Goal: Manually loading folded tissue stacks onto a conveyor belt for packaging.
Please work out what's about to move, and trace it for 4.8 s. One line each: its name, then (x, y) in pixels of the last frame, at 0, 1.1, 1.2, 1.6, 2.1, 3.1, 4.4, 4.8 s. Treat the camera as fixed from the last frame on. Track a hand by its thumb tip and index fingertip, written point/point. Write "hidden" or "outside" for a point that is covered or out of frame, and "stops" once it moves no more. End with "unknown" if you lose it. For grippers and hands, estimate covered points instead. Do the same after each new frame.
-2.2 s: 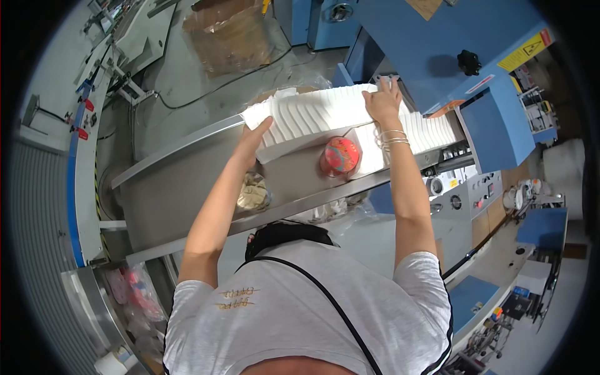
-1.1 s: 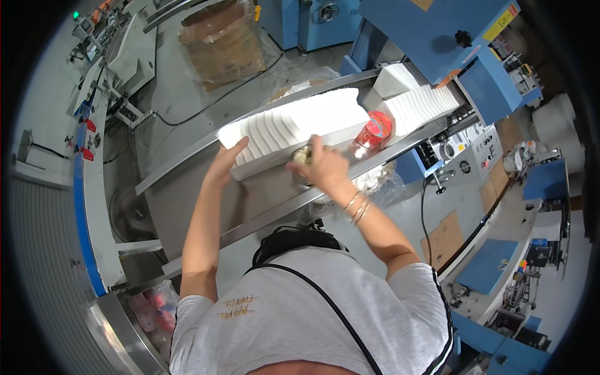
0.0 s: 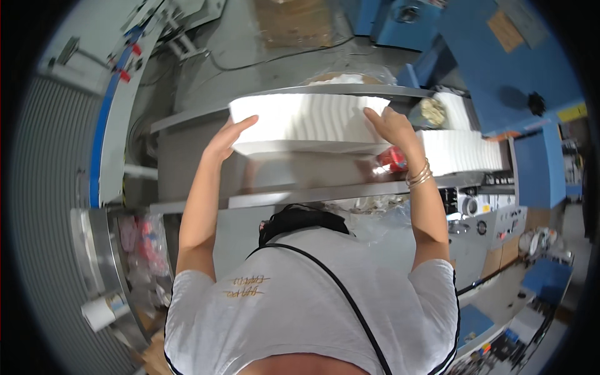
long row of folded white tissues: (309, 122) (241, 146) (241, 145) (173, 141) (100, 226) (99, 267) stops
small white tissue stack: hidden hidden hidden hidden hidden hidden (69, 235) (89, 201)
left hand: (257, 117)/(251, 111) (196, 161)/(210, 153) (211, 155)/(207, 141) (151, 159)/(151, 141) (95, 248)/(99, 247) (95, 228)/(89, 239) (100, 238)/(94, 237) (100, 242)/(95, 244)
right hand: (365, 110)/(385, 120) (290, 146)/(301, 136) (271, 145)/(282, 130) (199, 127)/(215, 110) (98, 201)/(101, 193) (91, 228)/(100, 229) (98, 218)/(91, 220) (96, 190)/(100, 186)

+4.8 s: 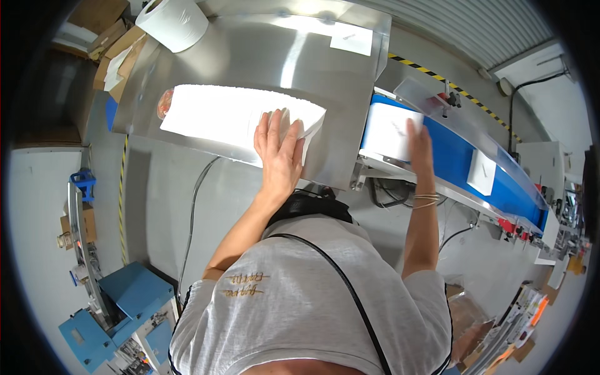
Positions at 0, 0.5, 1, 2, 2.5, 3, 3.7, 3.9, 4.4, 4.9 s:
long row of folded white tissues: (242, 119) (238, 114) (237, 116) (224, 114) (225, 113) (221, 112) (214, 111) stops
small white tissue stack: (392, 131) (530, 213) (530, 213) (530, 213) (530, 213) hidden hidden hidden hidden hidden
small white tissue stack: hidden (332, 136) (424, 137) (506, 194) (506, 194) (506, 194) hidden hidden hidden hidden
small white tissue stack: hidden hidden hidden (267, 134) (407, 128) (501, 182) stops
small white tissue stack: hidden hidden hidden hidden hidden (252, 116) (500, 184) stops
small white tissue stack: hidden hidden hidden hidden hidden hidden (242, 116) (237, 115) (487, 180) (487, 180)
small white tissue stack: hidden hidden hidden hidden hidden hidden hidden hidden (259, 113) (335, 118)
left hand: (297, 142)/(298, 125) (301, 146)/(302, 127) (286, 141)/(292, 127) (280, 144)/(288, 129) (270, 136)/(271, 119) (267, 135)/(261, 113) (263, 137)/(268, 121) (256, 131)/(247, 110) (252, 132)/(256, 119) (243, 129)/(237, 112)
right hand: (405, 124)/(408, 126) (327, 143)/(325, 114) (413, 132)/(429, 123) (332, 139)/(332, 108) (416, 126)/(428, 124) (306, 127)/(305, 111) (299, 131)/(296, 104) (311, 116)/(314, 99) (371, 120)/(387, 99) (348, 108)/(353, 105)

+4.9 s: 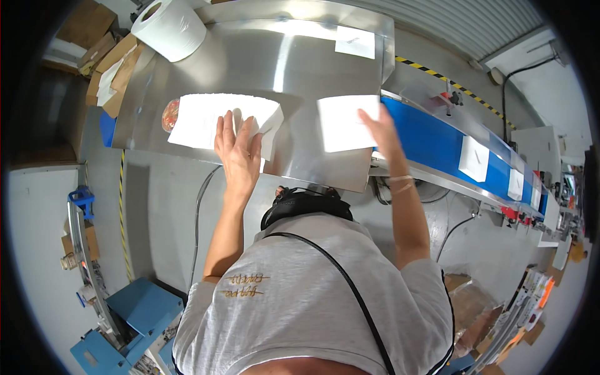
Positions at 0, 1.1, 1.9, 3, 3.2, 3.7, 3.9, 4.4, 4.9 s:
long row of folded white tissues: (225, 120) (222, 119) (217, 118) (213, 117) (206, 117) (212, 117) (209, 118) stops
small white tissue stack: (349, 123) (488, 167) (488, 167) hidden hidden hidden hidden hidden hidden
small white tissue stack: hidden (407, 127) (518, 189) (518, 189) (518, 189) hidden hidden hidden hidden
small white tissue stack: hidden hidden (368, 121) (497, 181) (497, 181) (497, 181) (497, 181) (497, 181) hidden
small white tissue stack: hidden hidden hidden (401, 123) (476, 161) stops
small white tissue stack: hidden hidden hidden hidden (198, 118) (341, 113) (400, 122) (525, 193) (525, 193)
small white tissue stack: hidden hidden hidden hidden hidden hidden hidden (182, 120) (365, 116)
left hand: (258, 137)/(252, 119) (248, 136)/(249, 121) (240, 134)/(237, 119) (232, 132)/(231, 119) (236, 135)/(239, 124) (223, 131)/(220, 117) (223, 131)/(223, 118) (229, 134)/(230, 121) (215, 130)/(215, 116)
right hand: (360, 112)/(363, 108) (414, 117)/(427, 116) (388, 115)/(390, 113) (405, 118)/(424, 116) (312, 122)/(315, 96) (367, 107)/(369, 105) (414, 119)/(432, 115) (261, 123)/(256, 100) (390, 116)/(394, 112)

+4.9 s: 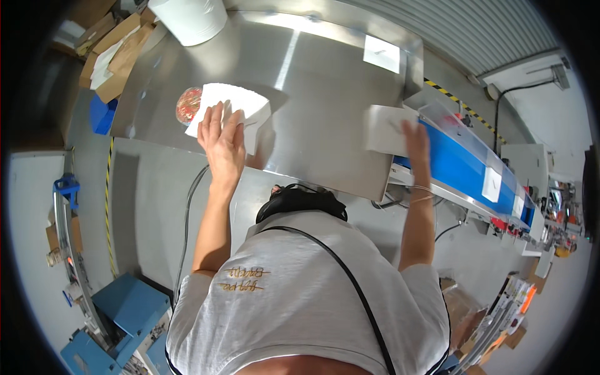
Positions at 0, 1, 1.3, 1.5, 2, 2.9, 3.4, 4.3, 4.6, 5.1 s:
long row of folded white tissues: (230, 112) (228, 109) (222, 105) (226, 103) (228, 110) (224, 99) (270, 114) (347, 135) hidden hidden
small white tissue stack: (391, 130) (492, 186) (492, 186) (492, 186) (492, 186) hidden hidden hidden hidden hidden
small white tissue stack: hidden (412, 137) (524, 210) (524, 210) (524, 210) (524, 210) (524, 210) hidden hidden hidden
small white tissue stack: hidden hidden (222, 110) (246, 113) (406, 133) (534, 217) (534, 217) (534, 217) (534, 217) hidden
small white tissue stack: hidden hidden hidden hidden hidden (186, 107) (411, 142) (532, 212) stops
small white tissue stack: hidden hidden hidden hidden hidden hidden hidden (407, 164) (426, 160) (518, 212)
small white tissue stack: hidden hidden hidden hidden hidden hidden hidden hidden (348, 140) (426, 158)
left hand: (239, 127)/(241, 112) (230, 124)/(231, 108) (234, 126)/(238, 116) (240, 129)/(244, 119) (224, 124)/(221, 107) (236, 124)/(222, 103) (257, 128)/(253, 108) (340, 159)/(350, 147) (324, 149)/(333, 134) (394, 158)/(409, 149)
right hand: (405, 129)/(408, 125) (422, 137)/(426, 134) (375, 127)/(389, 109) (267, 124)/(264, 100) (419, 145)/(418, 131) (258, 118)/(258, 98) (412, 139)/(413, 137) (360, 158)/(366, 136) (408, 143)/(408, 142) (455, 173)/(477, 159)

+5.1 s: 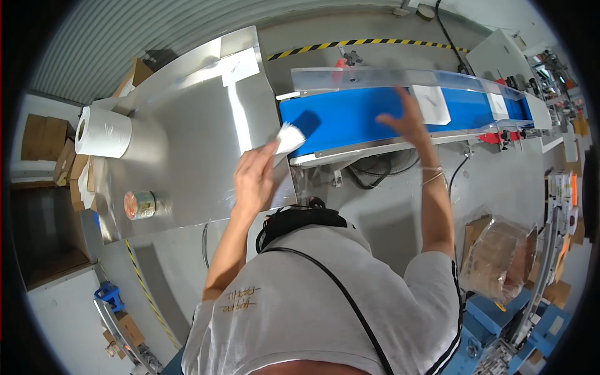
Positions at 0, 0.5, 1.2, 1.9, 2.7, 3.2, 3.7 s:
small white tissue stack: (287, 142) (366, 121) (452, 107) hidden hidden hidden hidden
left hand: (270, 160)/(275, 143) (323, 135)/(314, 105) (294, 166)/(294, 152) (313, 180)/(319, 163) (264, 347)/(265, 338) (201, 338)/(201, 327) (143, 353)/(145, 356)
right hand: (380, 119)/(397, 87) (374, 108)/(371, 107) (348, 223)/(349, 228) (292, 278)/(293, 278) (223, 311)/(222, 307) (194, 292)/(195, 291) (146, 321)/(147, 320)

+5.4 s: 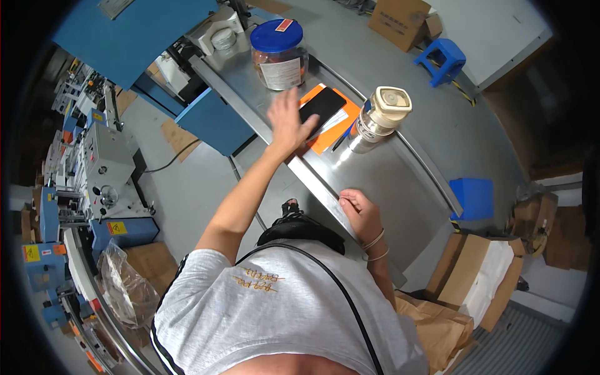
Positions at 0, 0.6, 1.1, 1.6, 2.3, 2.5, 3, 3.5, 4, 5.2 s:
left hand: (311, 120)/(290, 89) (270, 226)/(267, 230) (222, 241)/(229, 247) (172, 273)/(183, 271) (147, 273)/(155, 270) (140, 282)/(151, 277) (114, 307)/(115, 304) (108, 310)/(104, 313) (110, 309)/(109, 315) (113, 314)/(112, 319)
right hand: (343, 201)/(343, 194) (272, 188)/(270, 180) (216, 229)/(214, 222) (167, 269)/(165, 265) (143, 264)/(144, 262) (143, 272)/(145, 270) (107, 298)/(107, 297) (101, 310)/(97, 310) (99, 293)/(96, 296) unknown

